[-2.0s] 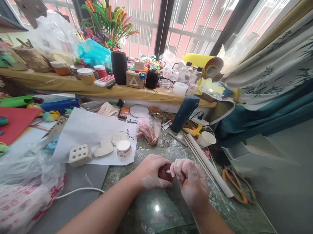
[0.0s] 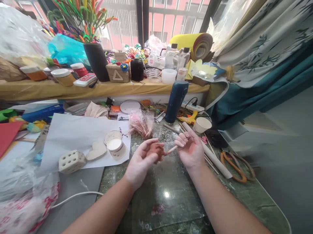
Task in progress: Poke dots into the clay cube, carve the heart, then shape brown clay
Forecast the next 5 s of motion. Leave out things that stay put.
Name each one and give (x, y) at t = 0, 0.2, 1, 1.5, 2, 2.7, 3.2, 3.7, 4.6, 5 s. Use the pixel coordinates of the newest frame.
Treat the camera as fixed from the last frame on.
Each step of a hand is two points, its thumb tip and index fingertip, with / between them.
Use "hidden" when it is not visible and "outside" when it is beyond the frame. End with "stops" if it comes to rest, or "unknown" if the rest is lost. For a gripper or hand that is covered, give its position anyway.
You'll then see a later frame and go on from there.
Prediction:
brown clay lump: (156, 151) (145, 149) (151, 151) (149, 150) (148, 149) (165, 172) (164, 172) (164, 170) (162, 167) (161, 165)
wooden clay sculpting tool: (172, 150) (172, 167) hidden hidden hidden (175, 152) (184, 173) stops
paper cup of water: (202, 125) (202, 125) (202, 125) (202, 125) (202, 125) (202, 125) (202, 125) (202, 125) (184, 161) (178, 163)
left hand: (158, 154)/(158, 141) (140, 139)/(150, 140) (147, 141)/(157, 146) (142, 139)/(156, 145) (141, 140)/(156, 144) (170, 188)/(172, 167) (171, 184)/(174, 165) (171, 188)/(172, 164) (168, 177)/(171, 163) (167, 173)/(168, 160)
right hand: (189, 130)/(191, 140) (168, 141)/(168, 141) (155, 158)/(150, 155) (155, 160)/(149, 154) (153, 160)/(147, 149) (178, 151)/(173, 143) (172, 179)/(162, 172) (199, 129)/(206, 114) (179, 168)/(177, 147) (173, 172)/(177, 147)

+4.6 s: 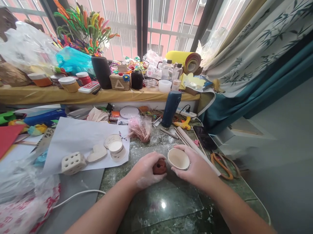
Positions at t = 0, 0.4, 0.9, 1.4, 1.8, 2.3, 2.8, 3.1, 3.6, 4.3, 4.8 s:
brown clay lump: (159, 167) (159, 165) (163, 179) (164, 176) (163, 174) stops
wooden clay sculpting tool: (178, 167) (178, 167) (178, 167) (175, 160) (190, 134) (169, 139) (188, 152) (175, 164) (169, 164) (182, 139) (169, 168)
paper cup of water: (179, 160) (173, 162) (168, 146) (165, 147) stops
left hand: (165, 176)/(168, 162) (164, 173)/(165, 160) (169, 195)/(172, 176) (169, 191)/(173, 171) (169, 188)/(170, 168) (169, 189)/(170, 168) (168, 189)/(170, 167) (169, 189)/(170, 170) (168, 188)/(171, 170) (169, 189)/(170, 167) (168, 187)/(168, 173)
right hand: (174, 167)/(173, 148) (169, 171)/(173, 148) (163, 153)/(166, 136) (179, 165)/(175, 158) (187, 135)/(185, 134) (171, 140)/(170, 142) (196, 148)/(190, 150) (178, 165)/(171, 165) (171, 167)/(163, 165) (188, 136)/(186, 133) (166, 171)/(165, 172)

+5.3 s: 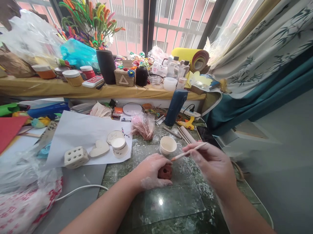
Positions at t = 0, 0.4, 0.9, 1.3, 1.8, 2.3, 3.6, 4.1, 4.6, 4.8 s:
wooden clay sculpting tool: (189, 152) (175, 141) (180, 140) (175, 165) (172, 165) (187, 135) (175, 165) (191, 141) (171, 139) (173, 138)
right hand: (190, 150)/(186, 147) (176, 139)/(173, 137) (183, 139)/(181, 137) (178, 168)/(171, 165) (174, 165)/(167, 163) (190, 136)/(187, 133) (178, 164)/(172, 162) (191, 142)/(187, 139) (172, 139)/(170, 140) (173, 137)/(171, 139)

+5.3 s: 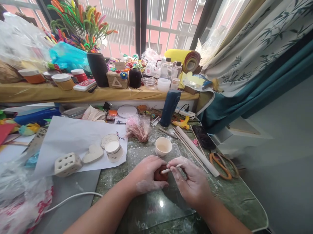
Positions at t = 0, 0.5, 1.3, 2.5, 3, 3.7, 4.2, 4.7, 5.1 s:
wooden clay sculpting tool: (172, 168) (168, 166) (173, 165) (172, 164) (168, 169) (179, 160) (169, 140) (178, 143) (175, 161)
left hand: (167, 188)/(168, 172) (167, 186)/(165, 174) (172, 180)/(169, 170) (167, 180)/(165, 171) (166, 180)/(165, 171) (165, 183)/(164, 171) (162, 182)/(166, 170) stops
right hand: (174, 169)/(170, 168) (169, 163)/(166, 164) (174, 168)/(170, 165) (173, 165)/(168, 162) (169, 173)/(163, 166) (180, 162)/(179, 156) (172, 139)/(170, 136) (180, 143)/(179, 140) (175, 162)/(175, 158)

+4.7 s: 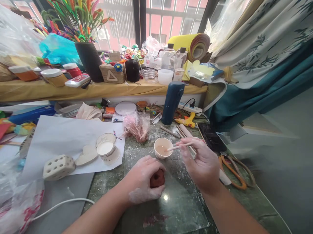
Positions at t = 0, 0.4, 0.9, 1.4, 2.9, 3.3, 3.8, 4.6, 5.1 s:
wooden clay sculpting tool: (179, 147) (174, 170) (168, 173) (168, 170) (173, 147) (183, 144) (169, 169) (167, 173) (195, 156)
left hand: (160, 189)/(166, 176) (161, 187)/(160, 180) (162, 187)/(162, 181) (162, 187)/(161, 180) (161, 190)/(165, 176) (160, 189)/(166, 175) (161, 188)/(162, 179) (167, 190)/(163, 178) (162, 189)/(162, 177)
right hand: (182, 147)/(180, 144) (175, 171)/(174, 167) (170, 175)/(165, 171) (170, 171)/(164, 167) (174, 147)/(172, 148) (189, 143)/(186, 142) (172, 168)/(167, 163) (167, 172)/(159, 166) (199, 137)/(192, 137)

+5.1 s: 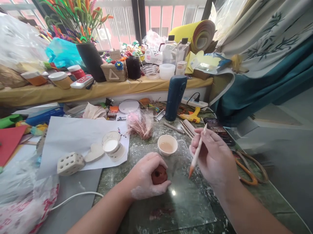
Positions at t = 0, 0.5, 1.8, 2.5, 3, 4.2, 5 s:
brown clay lump: (159, 175) (142, 154) (147, 169) (155, 161) (152, 160) (155, 162) (157, 163)
wooden clay sculpting tool: (198, 151) (175, 157) stops
left hand: (167, 184)/(166, 172) (154, 154)/(149, 149) (156, 164)/(156, 164) (163, 168)/(160, 147) (160, 163)/(162, 152) (161, 161)/(168, 158) (158, 156)/(163, 158)
right hand: (203, 132)/(195, 132) (181, 145)/(178, 137) (156, 153)/(139, 158) (165, 149)/(152, 150) (159, 156)/(152, 153) (164, 153)/(156, 152) (163, 150)/(151, 152)

